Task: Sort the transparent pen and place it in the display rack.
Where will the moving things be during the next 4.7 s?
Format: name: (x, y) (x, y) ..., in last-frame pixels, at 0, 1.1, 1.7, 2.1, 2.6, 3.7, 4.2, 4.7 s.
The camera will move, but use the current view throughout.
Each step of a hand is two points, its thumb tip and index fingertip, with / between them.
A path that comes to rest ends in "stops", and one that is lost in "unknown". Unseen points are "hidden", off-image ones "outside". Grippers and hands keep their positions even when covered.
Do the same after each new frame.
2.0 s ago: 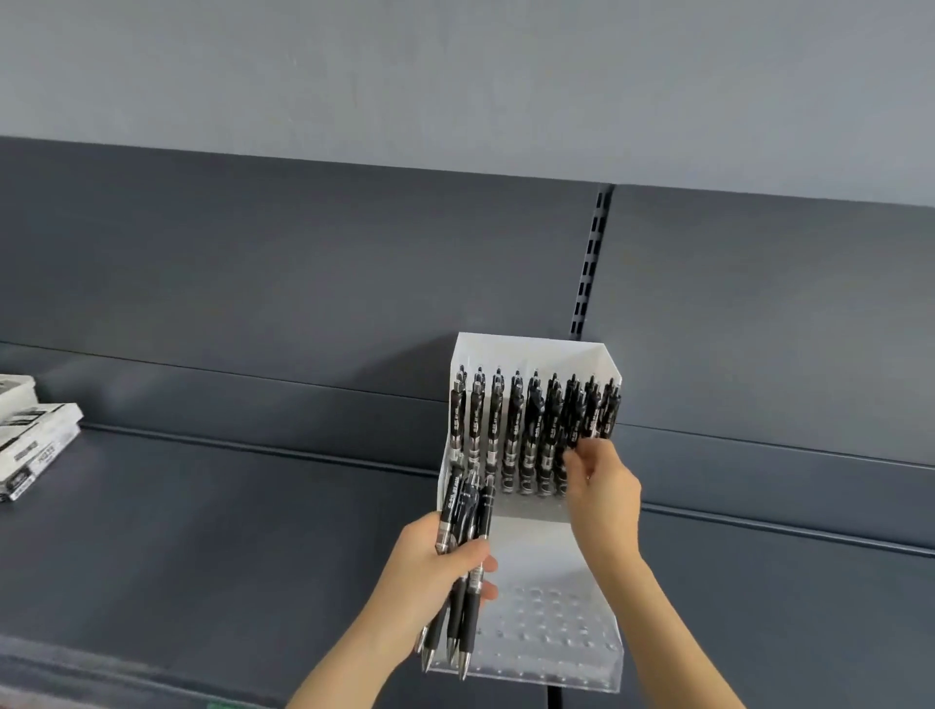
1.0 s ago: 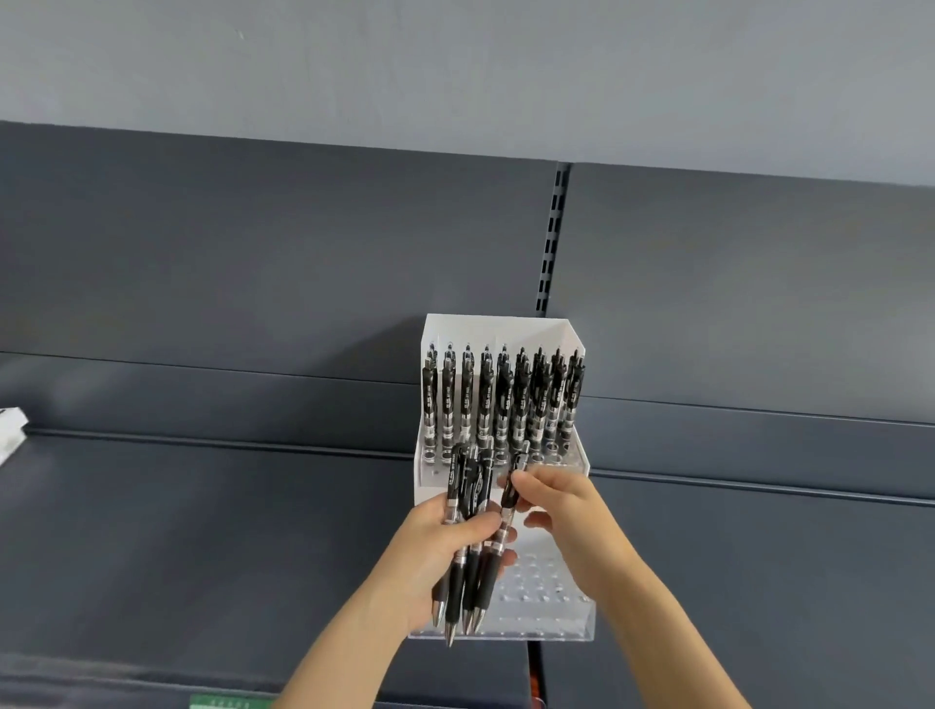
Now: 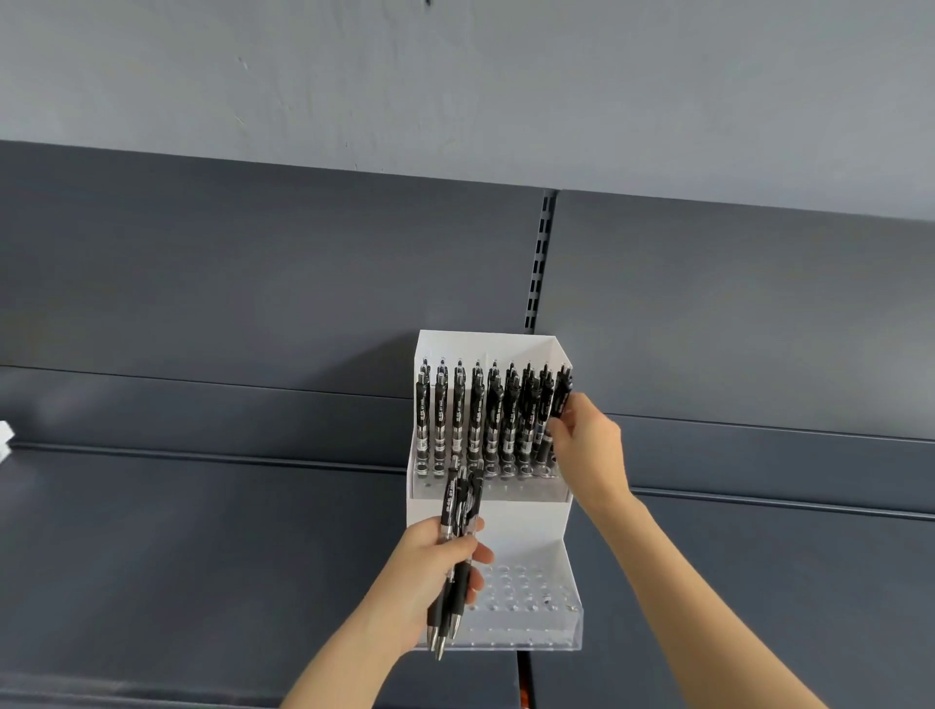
bunch of black pens: (454, 561) (466, 556) (450, 541) (452, 542) (445, 537) (354, 533) (351, 522) (368, 520)
black pen: hidden (500, 529) (596, 392) (564, 430) stops
black pen: hidden hidden hidden hidden hidden (451, 409) (423, 428) (422, 431)
left hand: (472, 542)/(485, 530) (502, 536)/(508, 532) (477, 514)/(476, 520) (470, 518)/(470, 519) (466, 511)/(470, 512) (373, 501)/(383, 506) (359, 516)/(365, 509) (375, 517)/(382, 509)
right hand: (560, 415)/(556, 417) (501, 494)/(506, 519) (603, 382)/(595, 389) (567, 426)/(570, 444) (559, 442)/(561, 442) (453, 399)/(454, 400) (421, 432)/(431, 439) (403, 475)/(399, 490)

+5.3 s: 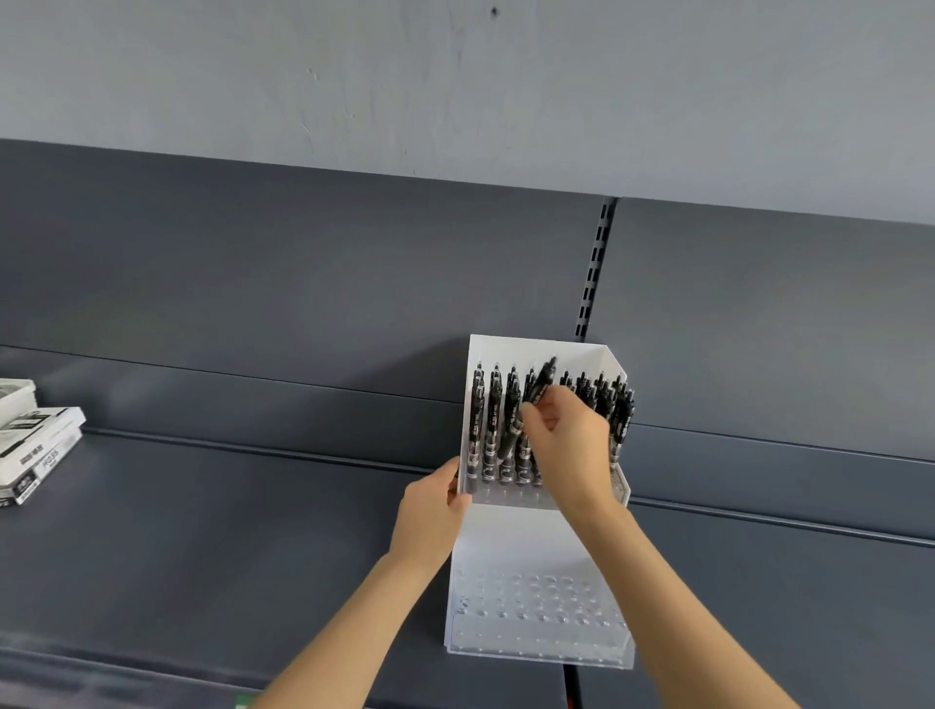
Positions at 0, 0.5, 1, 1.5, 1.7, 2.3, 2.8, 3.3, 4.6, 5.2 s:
bunch of black pens: (529, 406) (497, 438) (493, 442) (493, 442) (493, 442) hidden hidden hidden hidden hidden
left hand: (462, 490)/(480, 457) (456, 488)/(476, 449) (460, 486)/(477, 452) (464, 524)/(453, 472) (505, 588)/(493, 528) outside/(852, 643) outside outside outside outside
right hand: (528, 398)/(529, 406) (495, 440)/(504, 455) (495, 448)/(501, 457) (542, 560)/(547, 522) (608, 611)/(629, 566) outside outside outside outside outside

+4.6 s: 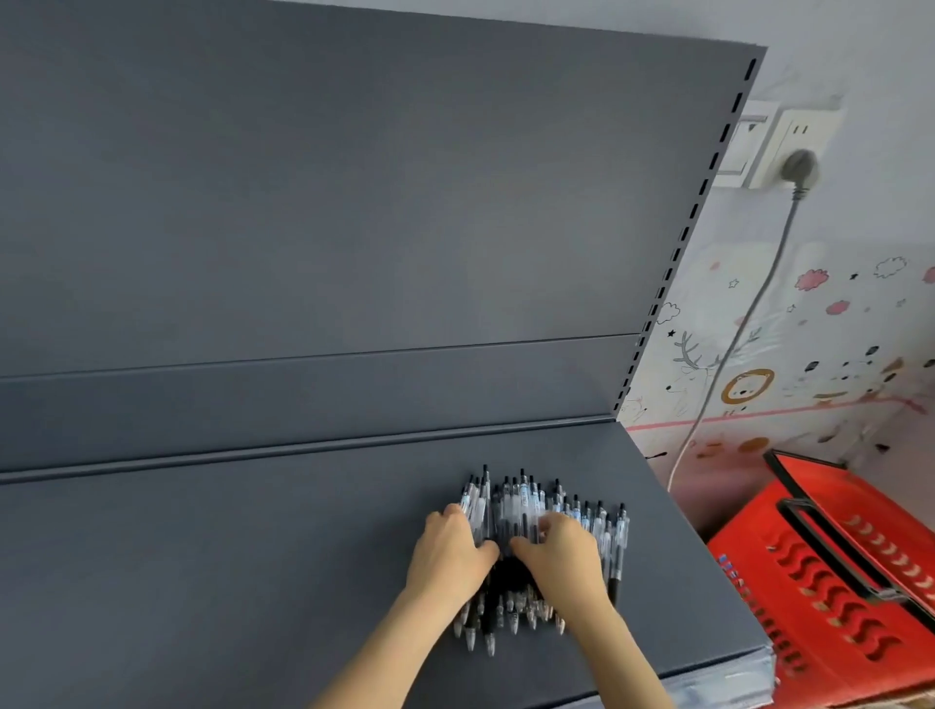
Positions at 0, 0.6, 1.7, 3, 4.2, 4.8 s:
bunch of transparent pens: (467, 553) (427, 558) outside hidden outside outside
transparent pen with black grip: (549, 556) (544, 556) outside outside outside outside
left hand: (485, 534)/(462, 525) (440, 550)/(448, 535) outside outside outside outside
right hand: (519, 539)/(542, 544) (525, 549)/(541, 567) outside outside outside outside

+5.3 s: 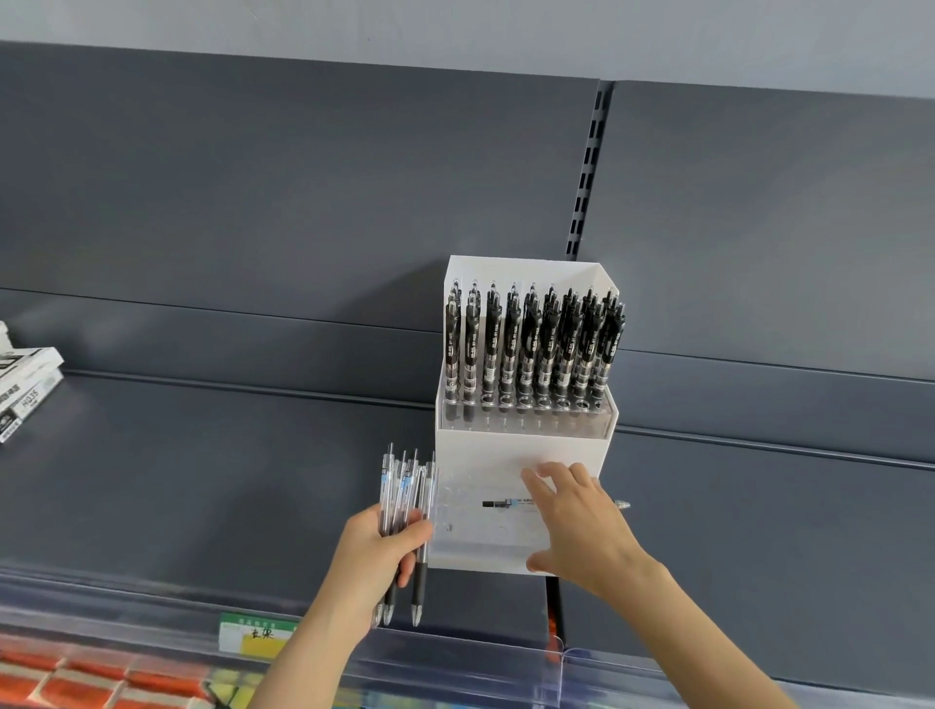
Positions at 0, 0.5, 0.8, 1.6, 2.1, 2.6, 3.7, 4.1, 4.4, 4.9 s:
bunch of transparent pens: (403, 535) (392, 542) (380, 537) (358, 536) (360, 534) (361, 541) (361, 530) (375, 510) (371, 515) (373, 520)
transparent pen with black grip: (555, 504) (555, 502) (505, 478) (477, 453) (461, 425) (457, 451) (446, 453) stops
transparent pen with black grip: hidden hidden hidden hidden hidden hidden (381, 534) (424, 498) (485, 425) (464, 454)
left hand: (424, 520)/(423, 531) (415, 526)/(416, 538) (401, 520)/(402, 528) (379, 522)/(380, 527) (381, 523)/(378, 528) (382, 527)/(383, 531) (386, 516)/(384, 518) (409, 495)/(413, 506) (390, 499)/(407, 494) (395, 505)/(401, 499)
right hand: (519, 552)/(517, 459) (508, 535)/(517, 464) (490, 473)/(471, 473) (468, 453)/(464, 444) (450, 431)/(453, 435) (447, 451)/(456, 459) (441, 466)/(441, 477) (431, 472)/(433, 500) (493, 405)/(490, 412) (470, 442)/(474, 449)

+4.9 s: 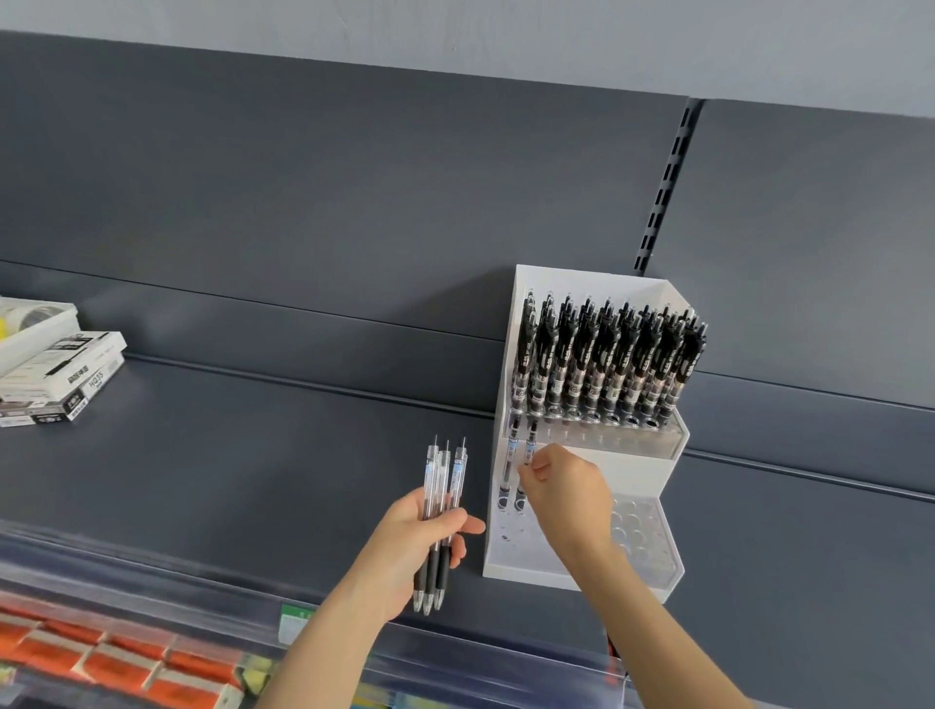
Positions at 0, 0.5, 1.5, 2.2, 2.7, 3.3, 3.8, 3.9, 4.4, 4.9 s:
bunch of transparent pens: (438, 525) (459, 521) (458, 517) (492, 535) (476, 528) (487, 516) (524, 517) (533, 520) (626, 450) (583, 474)
transparent pen with black grip: hidden (490, 506) (544, 467) stops
transparent pen with black grip: hidden hidden hidden (521, 527) (592, 453) (564, 471) stops
left hand: (461, 511)/(466, 506) (494, 517)/(494, 507) (472, 499)/(476, 505) (518, 512)/(538, 522) (479, 523)/(490, 520) (488, 507)/(506, 504) (518, 503)/(550, 512) (530, 505)/(559, 513) (537, 512)/(538, 482) (541, 522)/(534, 499)
right hand: (532, 453)/(534, 460) (491, 480)/(486, 498) (549, 453)/(549, 460) (529, 490)/(528, 524) (588, 435)/(589, 450) (564, 474)/(564, 477) (546, 479)/(538, 507) (546, 484)/(544, 510) (624, 441)/(618, 454) (588, 467)/(585, 481)

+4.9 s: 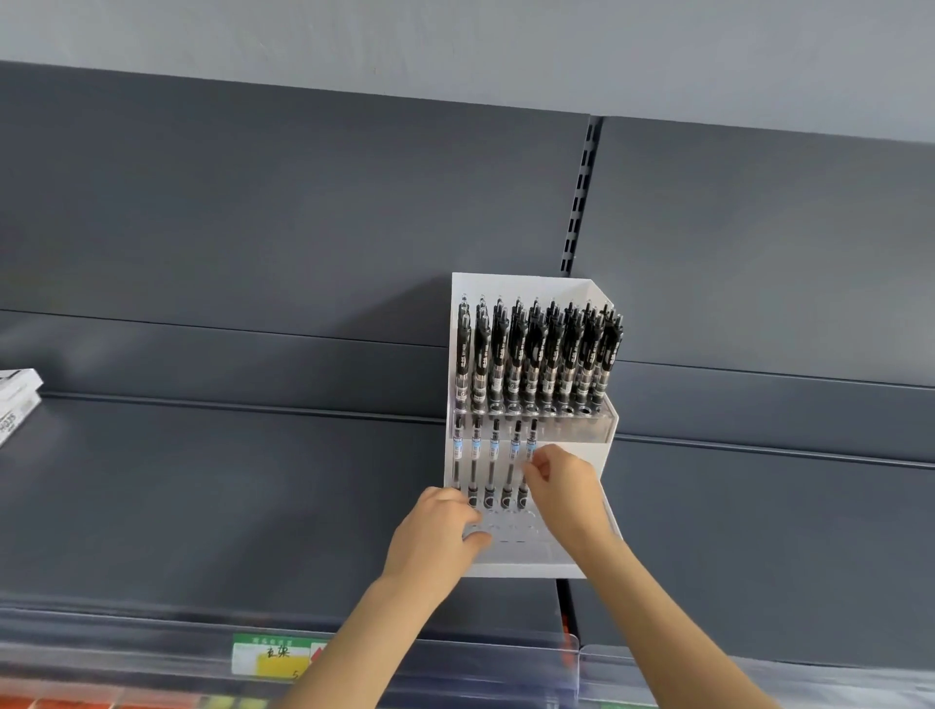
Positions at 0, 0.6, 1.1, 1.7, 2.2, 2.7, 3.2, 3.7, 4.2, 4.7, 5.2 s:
bunch of transparent pens: hidden hidden hidden hidden hidden outside outside outside outside outside (834, 618)
bunch of transparent pens: hidden hidden hidden hidden hidden outside outside outside outside outside (862, 574)
left hand: (491, 515)/(485, 494) (504, 500)/(497, 488) (828, 579)/(800, 535) outside outside outside outside outside outside outside (829, 573)/(843, 575)
right hand: (532, 457)/(531, 471) (595, 498)/(588, 477) outside outside outside outside outside outside outside outside (858, 597)/(871, 590)

